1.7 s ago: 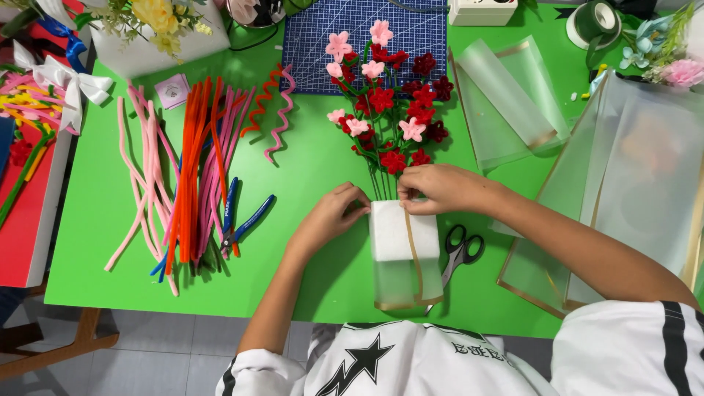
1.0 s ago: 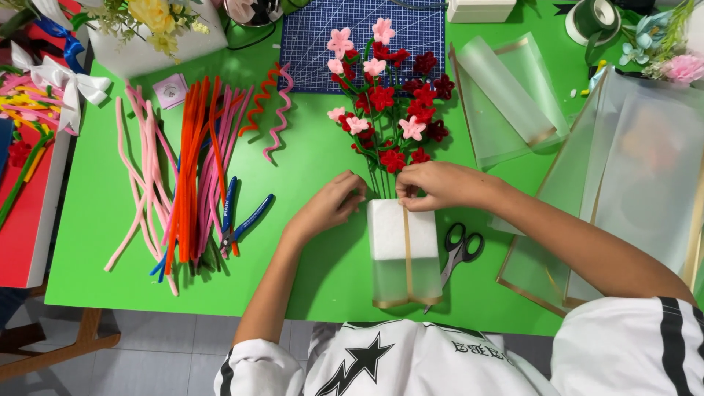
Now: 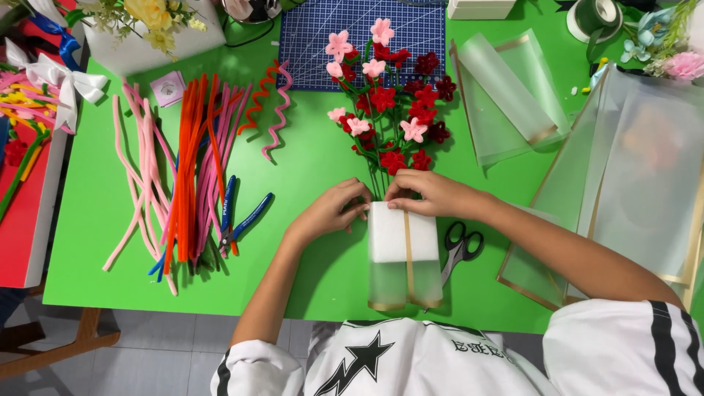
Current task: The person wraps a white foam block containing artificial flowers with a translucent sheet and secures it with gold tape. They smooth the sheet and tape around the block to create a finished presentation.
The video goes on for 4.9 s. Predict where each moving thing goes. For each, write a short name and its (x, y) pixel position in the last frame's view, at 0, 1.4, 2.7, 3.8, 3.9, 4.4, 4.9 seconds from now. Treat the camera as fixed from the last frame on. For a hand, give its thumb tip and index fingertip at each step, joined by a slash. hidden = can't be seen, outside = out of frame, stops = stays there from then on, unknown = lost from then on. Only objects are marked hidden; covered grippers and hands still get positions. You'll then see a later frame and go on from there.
left hand: (366, 207)/(367, 205) (377, 275)/(389, 260) (403, 270)/(405, 249) (381, 250)/(390, 248) (381, 249)/(385, 244) (378, 258)/(379, 251) (385, 261)/(399, 249)
right hand: (390, 206)/(393, 200) (447, 267)/(435, 243) (422, 298)/(404, 276) (422, 279)/(409, 252) (419, 282)/(420, 246) (416, 293)/(434, 240) (428, 281)/(421, 245)

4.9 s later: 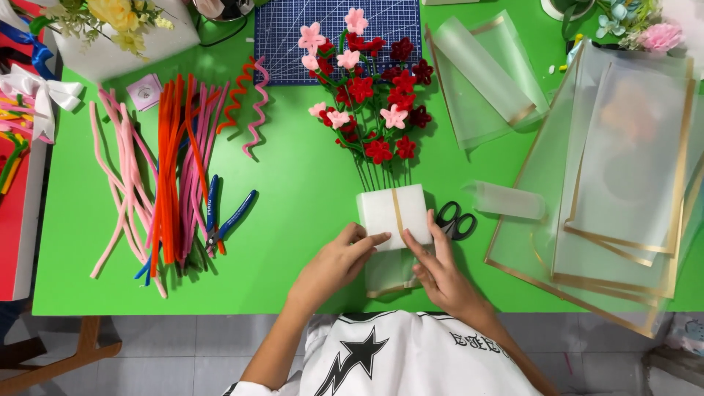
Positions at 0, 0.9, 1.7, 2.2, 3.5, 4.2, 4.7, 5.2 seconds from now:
left hand: (370, 252)/(383, 238) (370, 253)/(396, 236) (370, 260)/(393, 233) (386, 263)/(397, 238) (372, 266)/(388, 237) stops
right hand: (413, 267)/(403, 233) (398, 276)/(382, 256) (405, 316)/(388, 300) (415, 236)/(403, 220) outside outside outside outside

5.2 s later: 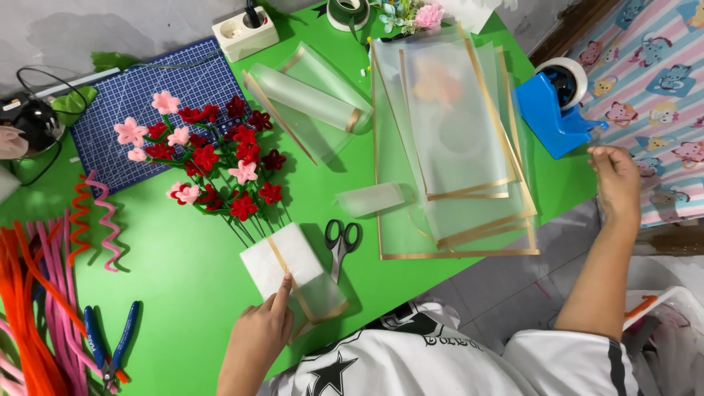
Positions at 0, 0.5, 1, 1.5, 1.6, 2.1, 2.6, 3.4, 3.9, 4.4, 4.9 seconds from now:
translucent gold-edged wrapping sheet: (306, 287) (304, 289) (303, 288) (295, 293) (295, 293) (296, 292) (302, 289) (299, 291) (295, 294) (296, 294) (287, 298)
strip of clear adhesive tape: (594, 154) (585, 156) (550, 175) (277, 266) (274, 266) (277, 265) (288, 261) (289, 259) hidden hidden hidden
left hand: (284, 311)/(288, 278) (283, 310)/(288, 277) (286, 314)/(287, 277) (282, 312)/(287, 285) (282, 312)/(286, 286) (278, 312)/(285, 288) (277, 312)/(284, 288) (278, 313)/(285, 289) (278, 315)/(286, 288) (282, 316)/(287, 287) (265, 290)/(261, 263)
right hand: (597, 147)/(591, 149) (592, 150)/(589, 152) (560, 173)/(558, 179) (281, 267)/(292, 262) (278, 270)/(289, 265) (280, 273)/(291, 263) (289, 262)/(302, 250) (305, 253)/(317, 241) (300, 280)/(279, 269) (282, 289)/(262, 276) (295, 291)/(272, 260)

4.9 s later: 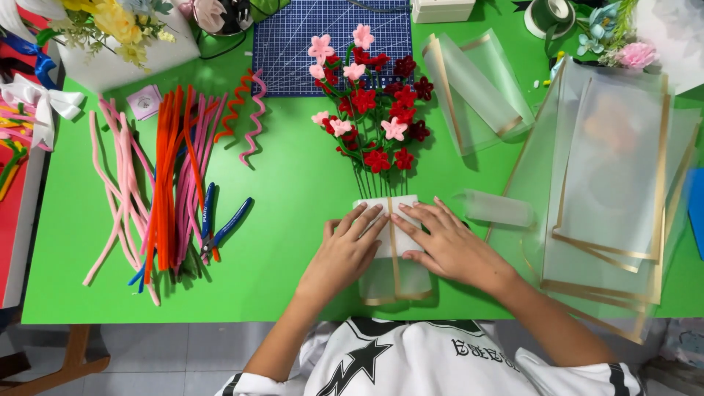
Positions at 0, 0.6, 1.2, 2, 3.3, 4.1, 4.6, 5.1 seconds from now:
translucent gold-edged wrapping sheet: (394, 261) (395, 262) (396, 263) (391, 264) (389, 263) (402, 257) (411, 262) (412, 262)
left hand: (376, 244)/(387, 219) (368, 242)/(391, 219) (365, 260)/(382, 235) (383, 260)/(398, 240) (385, 244)/(398, 222) (406, 313)/(421, 298) (415, 257)/(430, 243) (416, 256)/(431, 242)
right hand: (403, 259)/(393, 221) (411, 265)/(400, 233) (415, 265)/(405, 230) (408, 291)/(393, 261) (408, 293)/(392, 260) outside outside outside

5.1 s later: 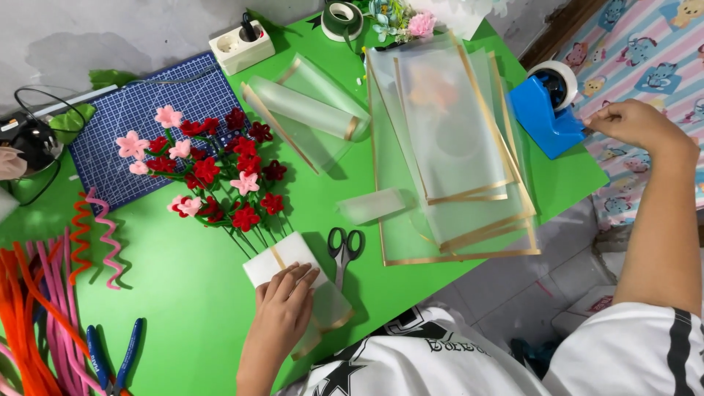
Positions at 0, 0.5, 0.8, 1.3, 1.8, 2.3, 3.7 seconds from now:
translucent gold-edged wrapping sheet: (310, 298) (311, 297) (311, 297) (310, 299) (309, 300) (306, 300) (296, 307)
strip of clear adhesive tape: (581, 119) (593, 111) (609, 122) (602, 167) (585, 167) (586, 174) (275, 280)
left hand: (308, 292)/(316, 272) (307, 293)/(316, 269) (308, 292)/(317, 269) (306, 293)/(316, 270) (304, 295)/(314, 271) (303, 298)/(311, 274) (267, 341)/(269, 319)
right hand: (585, 119)/(591, 128) (596, 111)/(602, 114) (622, 123)/(618, 129) (607, 158)/(605, 158) (587, 166)/(584, 161) (587, 174)/(587, 170) (300, 282)/(300, 271)

